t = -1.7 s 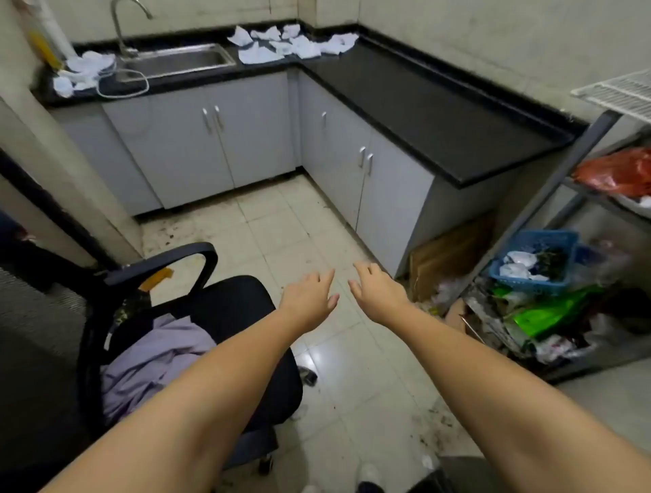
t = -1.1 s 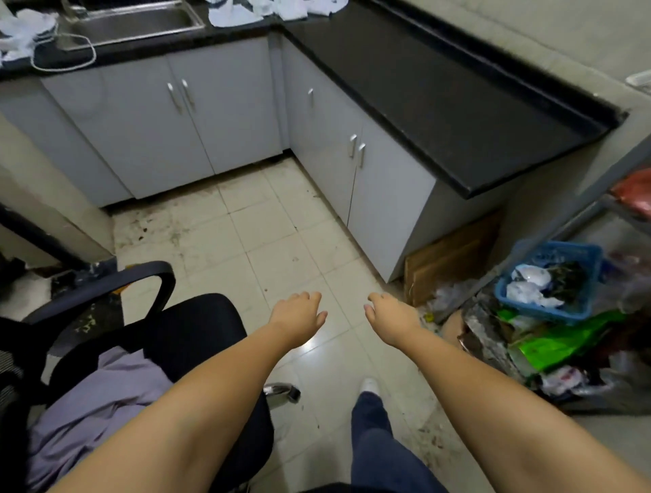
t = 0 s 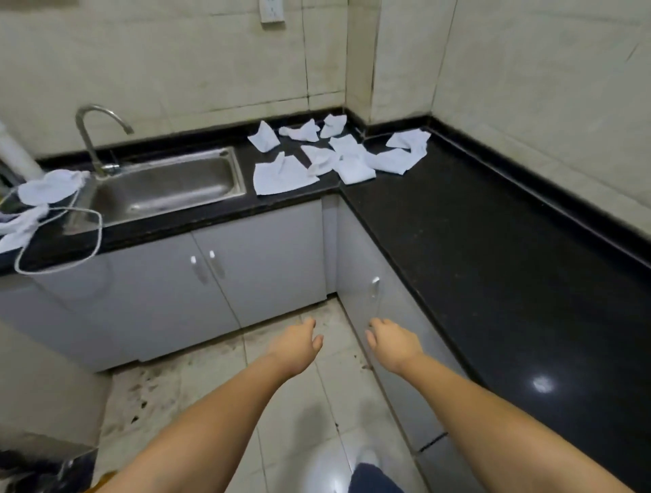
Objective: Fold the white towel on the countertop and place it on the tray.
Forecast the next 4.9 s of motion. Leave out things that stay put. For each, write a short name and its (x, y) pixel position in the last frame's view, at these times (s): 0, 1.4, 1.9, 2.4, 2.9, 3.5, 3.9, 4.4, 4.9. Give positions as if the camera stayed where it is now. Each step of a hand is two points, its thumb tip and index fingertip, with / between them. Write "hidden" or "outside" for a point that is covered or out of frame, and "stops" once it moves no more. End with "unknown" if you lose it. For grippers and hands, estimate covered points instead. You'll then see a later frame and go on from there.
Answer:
white towel: (354, 170) (354, 173) (393, 144) (441, 150) (411, 229) (412, 231) (406, 229) (415, 228) (408, 233)
left hand: (320, 333)/(310, 327) (350, 167)/(349, 170) (396, 134)/(392, 139) (427, 130)/(422, 134) (388, 216)/(383, 220) (397, 212)/(394, 203) (387, 219)/(387, 210) (391, 214)/(391, 215) (380, 217)/(379, 218)
right hand: (368, 327)/(371, 324) (363, 166)/(362, 168) (421, 129)/(419, 127) (498, 132)/(496, 134) (449, 236)/(447, 235) (433, 218)/(437, 212) (401, 204)/(400, 206) (413, 202)/(410, 204) (396, 211)/(399, 209)

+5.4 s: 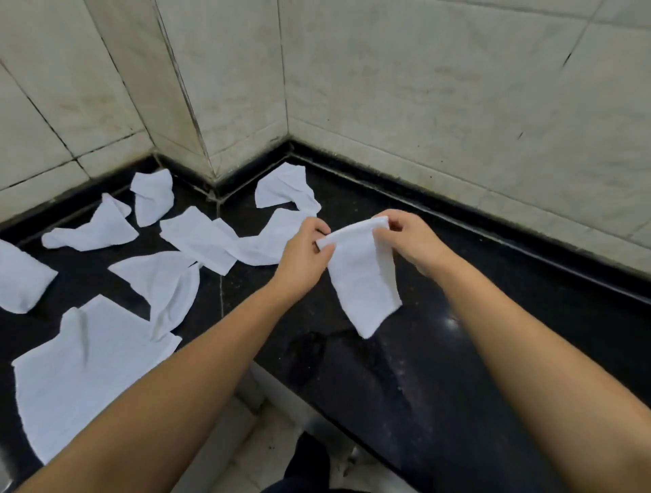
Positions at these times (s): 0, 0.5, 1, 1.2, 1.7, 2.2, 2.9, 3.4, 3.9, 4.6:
white towel: (363, 272) (369, 346) (367, 329) (368, 331) (368, 330) (365, 335) (372, 329) (486, 413) outside hidden
left hand: (331, 245)/(331, 233) (345, 381)/(349, 382) (351, 300)/(349, 299) (351, 302)/(346, 290) (346, 327)/(337, 338) (341, 341)/(332, 351) (353, 314)/(350, 314) (454, 388)/(459, 384) outside unknown
right hand: (376, 234)/(367, 231) (391, 385)/(391, 386) (389, 307)/(390, 306) (388, 310)/(394, 305) (391, 339)/(403, 353) (389, 343)/(402, 359) (393, 323)/(396, 325) (526, 414)/(523, 411) outside unknown

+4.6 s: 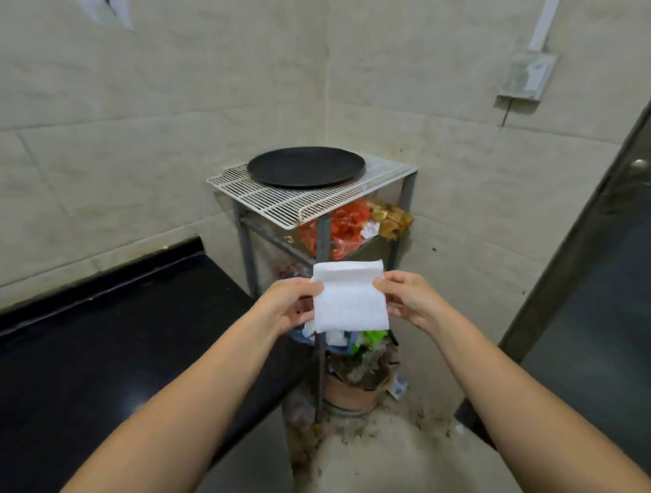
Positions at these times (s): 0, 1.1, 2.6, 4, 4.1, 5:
white towel: (350, 297) (344, 126) hidden hidden hidden hidden
left hand: (323, 289)/(322, 284) (294, 171)/(296, 171) unknown
right hand: (372, 281)/(374, 282) (318, 161)/(318, 164) outside unknown

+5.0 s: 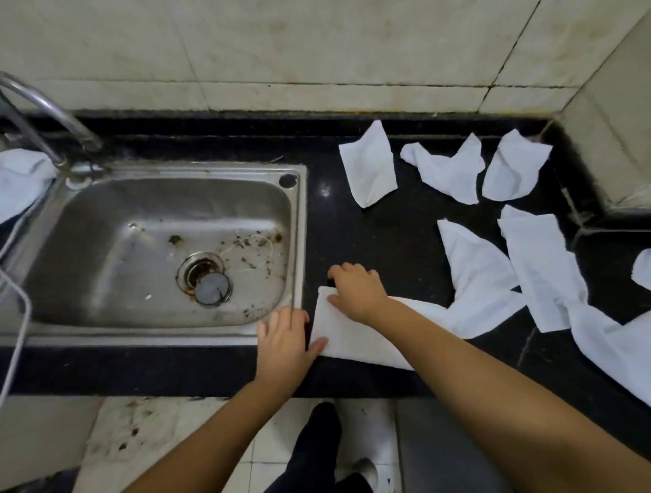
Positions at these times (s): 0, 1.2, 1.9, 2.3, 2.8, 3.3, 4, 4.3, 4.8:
white towel: (371, 333) (385, 361) (372, 317) (376, 311) outside hidden hidden hidden hidden
left hand: (325, 342)/(306, 325) (350, 364)/(351, 365) (346, 284)/(337, 278) (355, 288)/(351, 280) (591, 489)/(595, 489) unknown
right hand: (329, 290)/(330, 273) (405, 374)/(404, 370) (391, 288)/(408, 284) (397, 300)/(405, 301) outside unknown

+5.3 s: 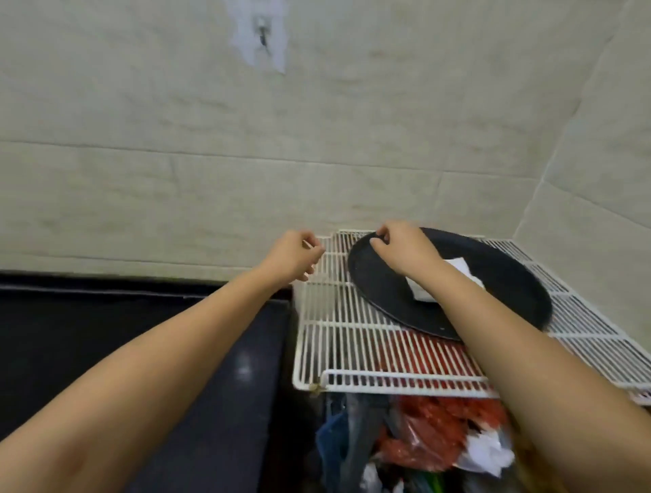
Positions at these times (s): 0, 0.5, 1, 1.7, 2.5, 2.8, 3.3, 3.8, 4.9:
left hand: (320, 249)/(319, 254) outside outside outside outside outside outside outside outside
right hand: (373, 237)/(378, 241) outside outside outside outside outside outside outside outside

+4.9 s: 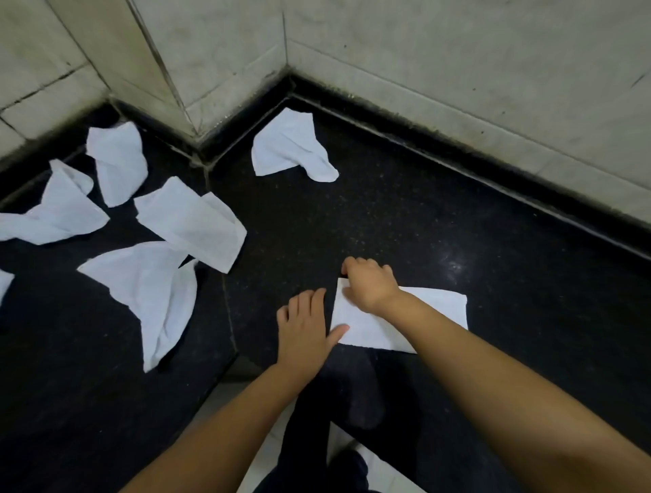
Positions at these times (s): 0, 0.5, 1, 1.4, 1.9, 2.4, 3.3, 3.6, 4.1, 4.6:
white towel: (399, 320) (383, 235) (382, 346) (367, 295) (365, 281) (365, 289) outside hidden hidden hidden
left hand: (344, 329)/(316, 302) (347, 200)/(344, 209) (338, 360)/(339, 359) (331, 268)/(328, 275) (333, 257)/(330, 264) (339, 280)/(329, 274) outside outside unknown
right hand: (347, 283)/(345, 267) (406, 183)/(398, 176) (398, 365)/(395, 367) (381, 266)/(382, 260) (386, 259)/(386, 258) (384, 280)/(391, 277) outside outside unknown

